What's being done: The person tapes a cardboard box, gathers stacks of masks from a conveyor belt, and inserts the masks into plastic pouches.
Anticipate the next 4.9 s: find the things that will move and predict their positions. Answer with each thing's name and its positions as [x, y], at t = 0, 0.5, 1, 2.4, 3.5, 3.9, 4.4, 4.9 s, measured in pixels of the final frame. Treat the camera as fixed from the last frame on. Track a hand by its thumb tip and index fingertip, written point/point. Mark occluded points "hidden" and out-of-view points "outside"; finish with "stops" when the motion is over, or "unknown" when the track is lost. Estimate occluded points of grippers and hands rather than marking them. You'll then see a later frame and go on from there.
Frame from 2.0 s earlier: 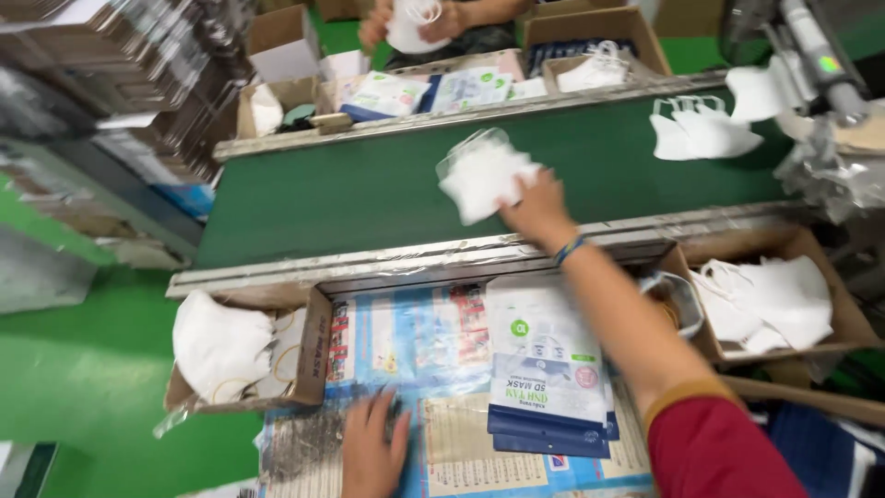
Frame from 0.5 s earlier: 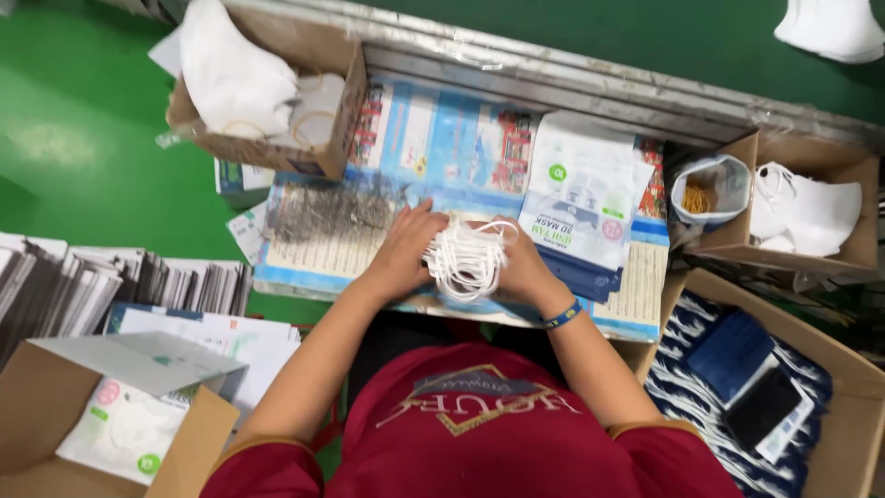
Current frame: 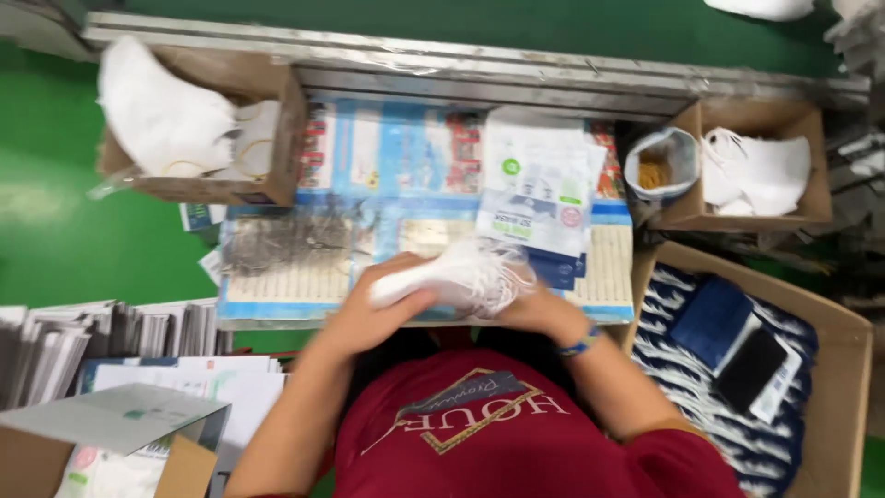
stack of white masks: [454, 278] [503, 345] [517, 329] hidden hidden hidden hidden hidden
white and blue plastic mask pouch: [534, 205] [533, 211] [540, 199] [480, 284] [497, 321] [523, 300] [487, 304] [341, 169]
left hand: [432, 300]/[436, 271] [508, 339]/[512, 307] [508, 319]/[514, 255] [468, 273]/[485, 265] [465, 331]/[459, 318] [450, 327]/[442, 310] [450, 286]/[441, 277] [416, 208]/[428, 178]
right hand: [462, 311]/[451, 273] [541, 263]/[541, 251] [531, 235]/[508, 222] [440, 322]/[426, 274] [523, 285]/[520, 276] [573, 255]/[575, 245] [528, 274]/[533, 269] outside

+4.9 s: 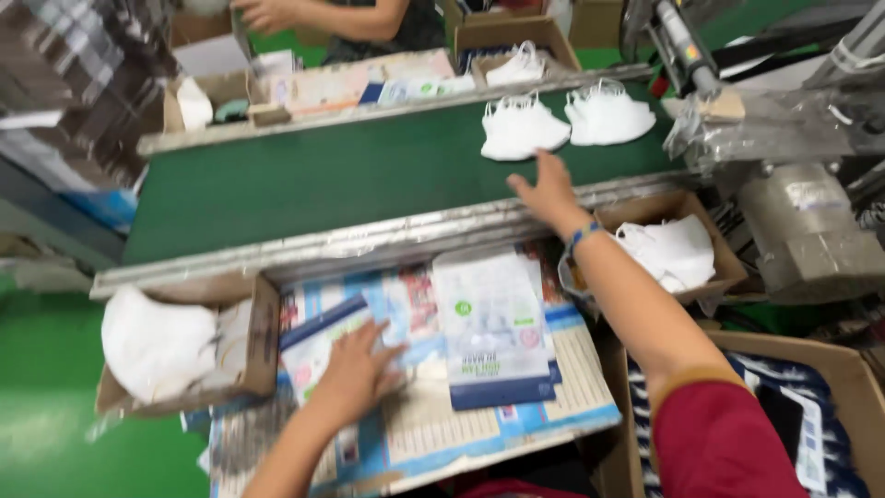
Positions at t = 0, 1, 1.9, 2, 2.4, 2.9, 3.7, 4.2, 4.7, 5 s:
stack of white masks: [523, 129] [442, 177] [406, 413] [409, 428] [418, 438] [448, 439] [348, 431] [417, 443] outside outside
white and blue plastic mask pouch: [494, 336] [494, 336] [494, 336] [494, 336] [494, 336] [494, 336] [499, 364] [493, 379] stops
left hand: [398, 375]/[404, 345] [443, 182]/[420, 156] [394, 439]/[373, 383] [399, 439]/[378, 392] [402, 437]/[388, 402] [422, 478]/[424, 445] [357, 431]/[367, 400] [391, 444]/[394, 404] [439, 496]/[462, 443] outside/[471, 485]
right hand: [513, 178]/[538, 146] [493, 159]/[488, 152] [419, 433]/[412, 379] [415, 435]/[405, 385] [417, 427]/[415, 404] [445, 452]/[435, 433] [508, 415]/[513, 412] outside/[418, 448] outside outside

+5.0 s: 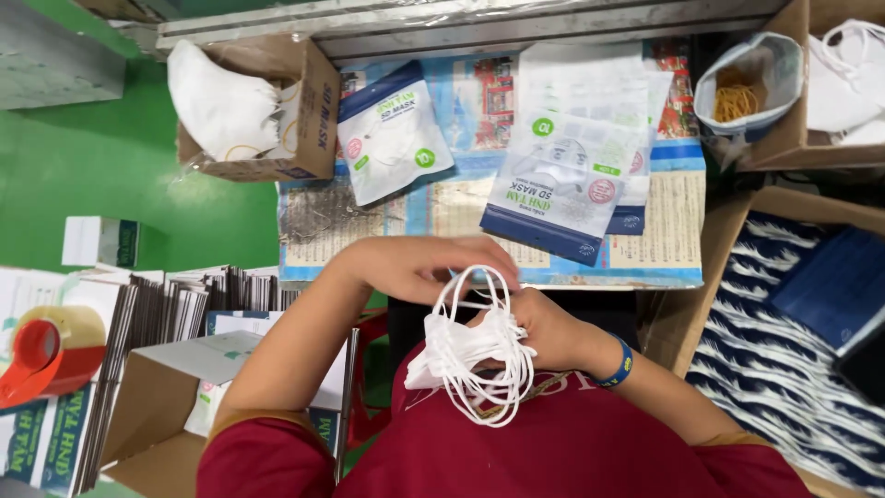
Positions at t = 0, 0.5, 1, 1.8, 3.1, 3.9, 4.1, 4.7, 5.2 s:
stack of white masks: [470, 350] [477, 339] [545, 291] [628, 221] [516, 185] [491, 203] [518, 202] [527, 209] [442, 194]
single white mask: hidden hidden [682, 82] outside stops
white and blue plastic mask pouch: [560, 185] [560, 185] [560, 185] [560, 185] [560, 185] [560, 185] [560, 185] [560, 185] [588, 151]
left hand: [468, 303]/[514, 283] [479, 258]/[482, 248] outside/[615, 0] [572, 237]/[612, 118] [258, 87]/[261, 83] [427, 195]/[422, 181] [484, 212]/[474, 176] [477, 219]/[460, 158] [446, 211]/[430, 203]
right hand: [482, 363]/[471, 344] [499, 363]/[489, 346] [556, 321]/[551, 262] [628, 230]/[635, 188] [519, 194]/[512, 178] [536, 175]/[507, 169] [519, 231]/[515, 205] [507, 241]/[506, 218] [583, 228]/[581, 214]

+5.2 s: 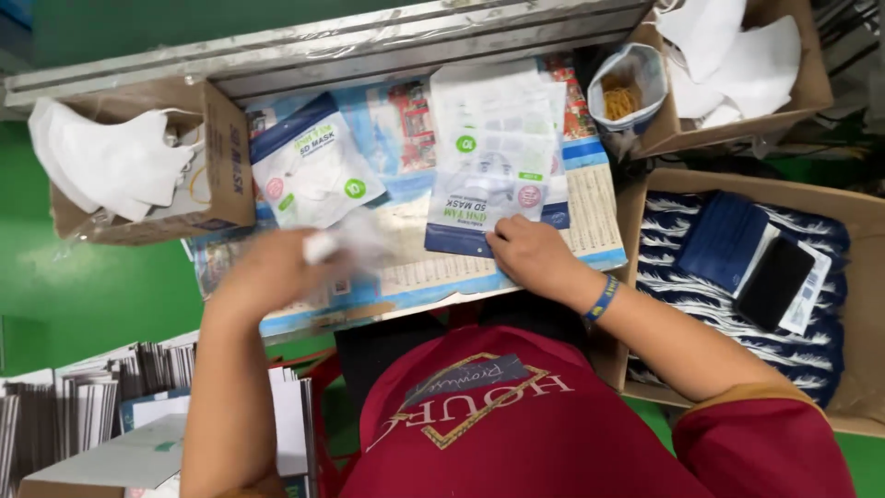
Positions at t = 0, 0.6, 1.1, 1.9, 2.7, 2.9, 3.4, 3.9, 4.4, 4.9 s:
stack of white masks: [346, 246] [489, 318] [449, 269] [435, 231] hidden hidden hidden hidden hidden hidden
white and blue plastic mask pouch: [488, 191] [488, 181] [512, 196] [499, 211] [494, 278] [471, 264] [487, 315] [468, 317] [473, 305] [457, 316]
left hand: [353, 265]/[333, 257] [483, 317]/[488, 298] [432, 255]/[442, 225] [428, 207]/[424, 194] [476, 292]/[493, 286] [471, 307]/[473, 279] [460, 322]/[463, 314] [443, 307]/[434, 300] [433, 303]/[419, 292] [444, 299]/[432, 291]
right hand: [496, 254]/[492, 240] [484, 216]/[473, 198] [486, 221]/[472, 206] [462, 226]/[457, 192] [452, 331]/[426, 308] [471, 315]/[458, 252] [483, 321]/[473, 296] [478, 293]/[475, 286] [515, 251]/[514, 247] [488, 279]/[483, 277]

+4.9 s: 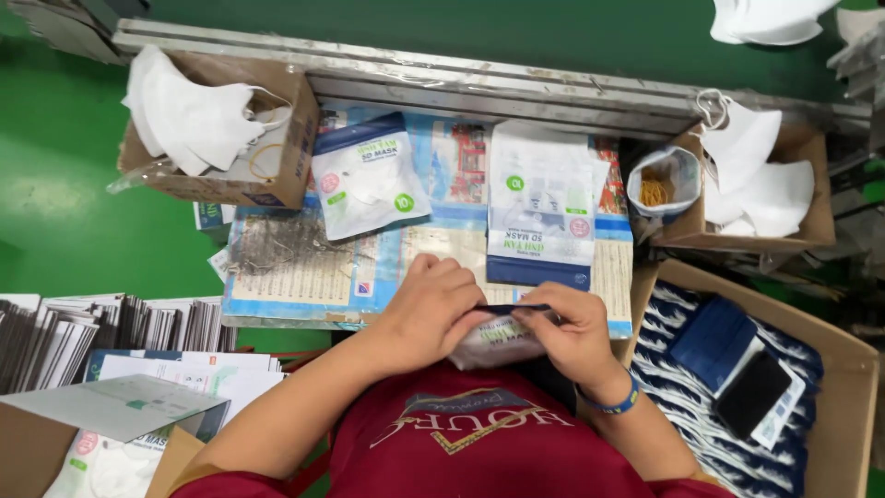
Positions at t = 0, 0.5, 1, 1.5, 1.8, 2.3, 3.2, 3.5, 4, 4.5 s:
white and blue plastic mask pouch: [503, 336] [497, 327] [382, 163] [364, 171] [356, 165] [374, 160] stops
stack of white masks: [767, 19] [767, 19] [767, 19] [767, 19] [767, 19] [767, 19] outside outside [446, 238] [463, 299]
left hand: [486, 322]/[474, 312] [473, 317]/[458, 308] [396, 179]/[359, 121] [379, 221]/[370, 166] [367, 223]/[351, 161] [396, 267]/[390, 245] outside outside [434, 280]/[391, 188] [441, 289]/[442, 256]
right hand: [523, 315]/[518, 312] [521, 304]/[518, 300] [426, 149]/[438, 134] [399, 183]/[413, 154] [417, 212]/[419, 181] [634, 15]/outside [505, 17]/outside outside [456, 282]/[445, 254] [459, 295]/[463, 271]

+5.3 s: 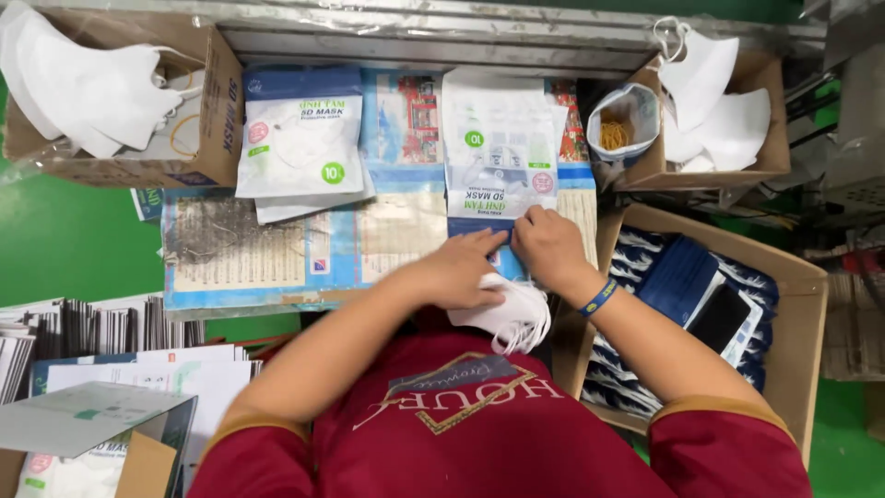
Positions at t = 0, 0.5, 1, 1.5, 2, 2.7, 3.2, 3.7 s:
stack of white masks: [503, 313] [494, 317] [425, 250] [409, 270] hidden hidden hidden hidden
white and blue plastic mask pouch: [502, 169] [505, 165] [519, 198] [482, 217] [462, 351] [467, 304] [440, 266] [313, 123]
left hand: [499, 304]/[498, 283] [499, 310]/[504, 288] [444, 218]/[449, 202] [437, 256]/[451, 239] [472, 368]/[488, 352] [435, 298]/[422, 283] [381, 238]/[374, 232] [363, 161]/[338, 111]
right hand: [517, 236]/[523, 233] [500, 210]/[487, 199] [503, 214]/[495, 190] [454, 265]/[445, 224] [470, 347]/[451, 301] [491, 271]/[489, 264] [498, 221]/[496, 215] [528, 193]/[540, 164]

